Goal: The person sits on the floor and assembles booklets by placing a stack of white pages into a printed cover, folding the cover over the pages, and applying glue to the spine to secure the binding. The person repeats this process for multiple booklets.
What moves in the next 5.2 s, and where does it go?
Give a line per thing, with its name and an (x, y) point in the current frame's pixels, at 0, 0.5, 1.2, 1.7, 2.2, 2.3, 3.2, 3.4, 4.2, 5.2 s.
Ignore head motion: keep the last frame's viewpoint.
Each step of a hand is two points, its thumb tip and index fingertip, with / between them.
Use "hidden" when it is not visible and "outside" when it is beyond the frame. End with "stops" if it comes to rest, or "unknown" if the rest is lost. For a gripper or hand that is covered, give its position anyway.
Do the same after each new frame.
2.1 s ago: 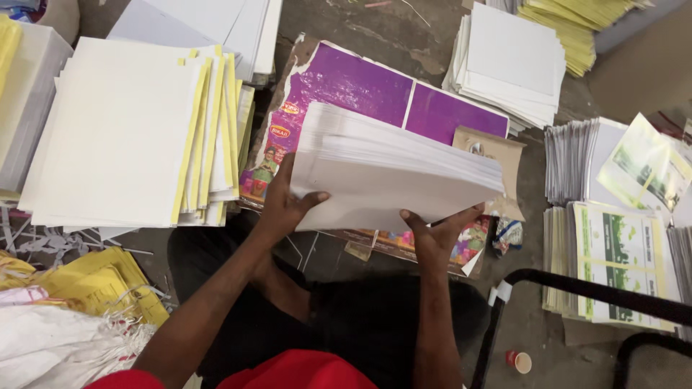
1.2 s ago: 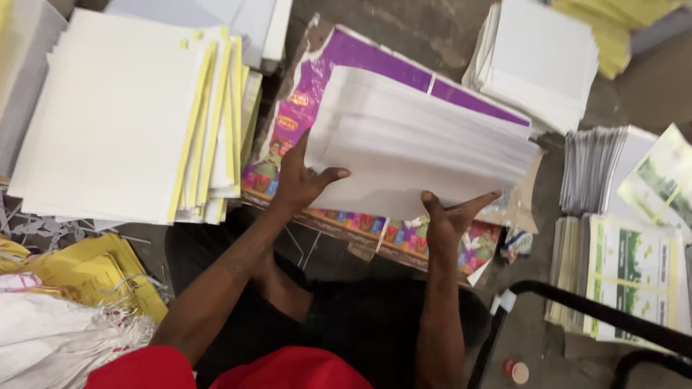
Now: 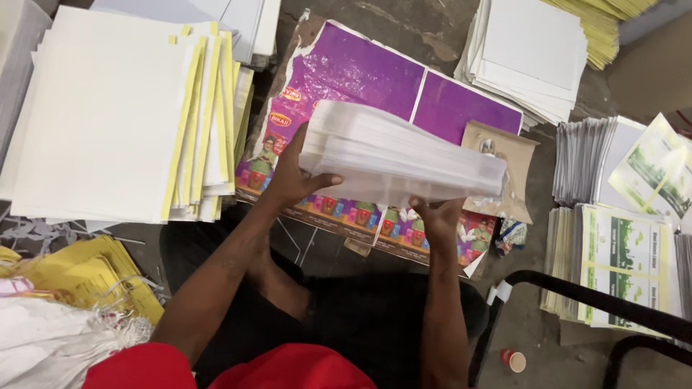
thick stack of white pages: (400, 160) (414, 141) (410, 146) (410, 152) (390, 145) (388, 147) (386, 146) (423, 165) (378, 205) (404, 165)
left hand: (340, 179)/(324, 119) (355, 161)/(338, 114) (357, 159)/(338, 113) (354, 166)/(344, 128) (355, 165)/(342, 119) (356, 166)/(343, 120) (337, 175)/(329, 135) (304, 162)/(276, 104) (326, 198)/(316, 180) (342, 173)/(335, 147)
right hand: (412, 195)/(438, 173) (420, 178)/(468, 156) (414, 183)/(458, 157) (463, 190)/(545, 105) (419, 189)/(455, 104) (415, 185)/(456, 102) (426, 178)/(465, 114) (476, 225)/(545, 197) (415, 245)/(452, 229) (425, 210)/(450, 192)

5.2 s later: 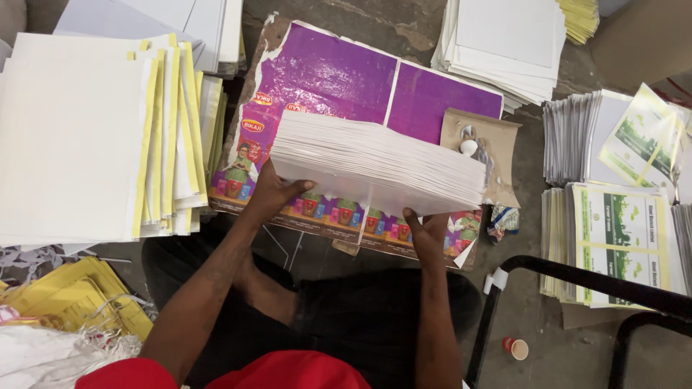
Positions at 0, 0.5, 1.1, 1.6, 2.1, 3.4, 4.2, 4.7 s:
thick stack of white pages: (376, 168) (375, 166) (375, 163) (377, 160) (374, 158) (377, 163) (362, 175) (346, 173)
left hand: (311, 183)/(303, 157) (311, 182)/(301, 156) (313, 179)/(305, 148) (316, 172)/(309, 141) (311, 177)/(304, 145) (313, 182)/(303, 149) (328, 148)/(318, 127) (331, 133)/(322, 118)
right hand: (405, 210)/(428, 189) (400, 209)/(444, 188) (405, 205)/(427, 185) (396, 212)/(430, 184) (400, 209)/(429, 187) (398, 212)/(431, 187) (362, 252)/(419, 236) (314, 273)/(372, 256)

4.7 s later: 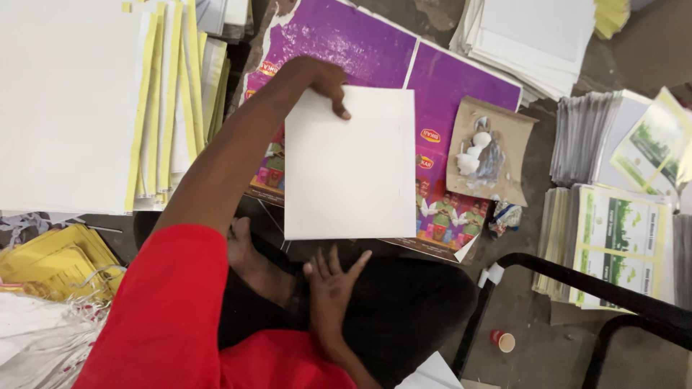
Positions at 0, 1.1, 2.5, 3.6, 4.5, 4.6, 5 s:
thick stack of white pages: (350, 162) (354, 148) (349, 152) stops
booklet with yellow spine and green printed cover: (350, 162) (352, 145) (350, 144) (346, 149) stops
left hand: (339, 119)/(330, 101) (361, 107)/(372, 61) (323, 135)/(310, 118) (351, 148)/(363, 127) (383, 144)/(383, 131) stops
right hand: (310, 267)/(371, 252) (352, 222)/(391, 180) (360, 181)/(390, 142) (357, 189)/(404, 150) (366, 190)/(417, 152) (366, 190)/(418, 152) (390, 184)/(436, 159)

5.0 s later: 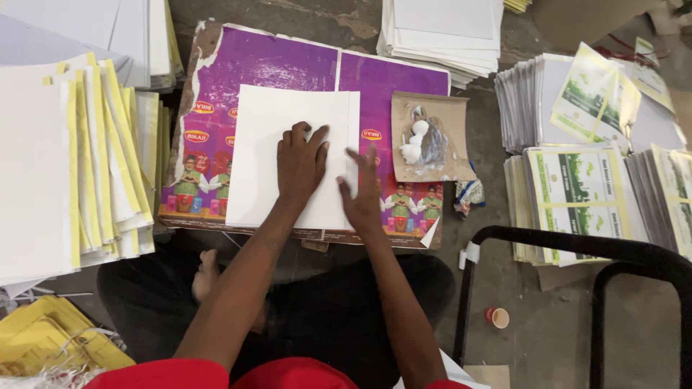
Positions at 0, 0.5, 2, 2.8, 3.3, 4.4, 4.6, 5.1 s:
left hand: (326, 146)/(323, 128) (331, 147)/(325, 126) (328, 147)/(323, 128) (330, 147)/(323, 127) (330, 149)/(332, 143) (345, 160)/(330, 151) (346, 160)/(330, 158) (339, 160)/(328, 159)
right hand: (339, 179)/(374, 146) (451, 147)/(433, 119) (364, 156)/(354, 140) (361, 193)/(350, 176) (366, 212)/(377, 181) (356, 188)/(373, 159) (343, 185)/(359, 155) (348, 169)/(370, 135)

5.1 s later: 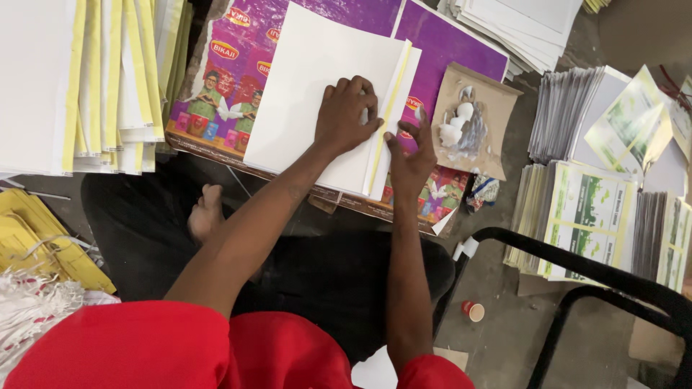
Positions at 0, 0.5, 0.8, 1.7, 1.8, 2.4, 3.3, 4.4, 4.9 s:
booklet with yellow spine and green printed cover: (330, 102) (328, 102) (323, 101) (331, 101) (330, 107) (327, 101) (329, 104) (218, 208) outside
left hand: (379, 126)/(368, 122) (374, 123)/(370, 107) (373, 122)/(371, 110) (377, 124)/(374, 114) (375, 122)/(375, 112) (358, 114)/(370, 102) (357, 112)/(372, 105) (168, 176)/(181, 150) outside
right hand: (387, 139)/(423, 109) (397, 82)/(437, 50) (398, 54)/(434, 18) (361, 195)/(413, 162) (371, 195)/(416, 161) (413, 60)/(422, 25) (412, 71)/(433, 33) (303, 258)/(298, 277) (141, 79)/(222, 13)

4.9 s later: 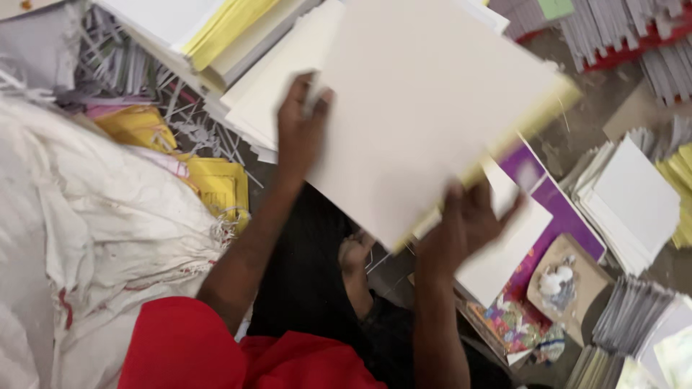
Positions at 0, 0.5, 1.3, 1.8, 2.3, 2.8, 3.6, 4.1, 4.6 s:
booklet with yellow spine and green printed cover: (427, 108) (330, 95) (357, 103) (304, 87) (308, 79) (310, 80) (312, 83) (316, 86) (332, 83)
left hand: (327, 90)/(321, 69) (324, 82)/(319, 56) (413, 130)/(427, 114) (376, 129)/(385, 115) (375, 126)/(387, 112) (365, 127)/(388, 113) (315, 117)/(330, 90) (283, 152)/(309, 127) (342, 173)/(342, 134)
right hand: (448, 181)/(511, 173) (473, 276)/(500, 259) (498, 310)/(521, 294) (404, 116)/(435, 92) (422, 78)/(445, 61) (396, 120)/(418, 98) (410, 125)/(445, 101) (377, 123)/(420, 91) (388, 109)/(412, 82)

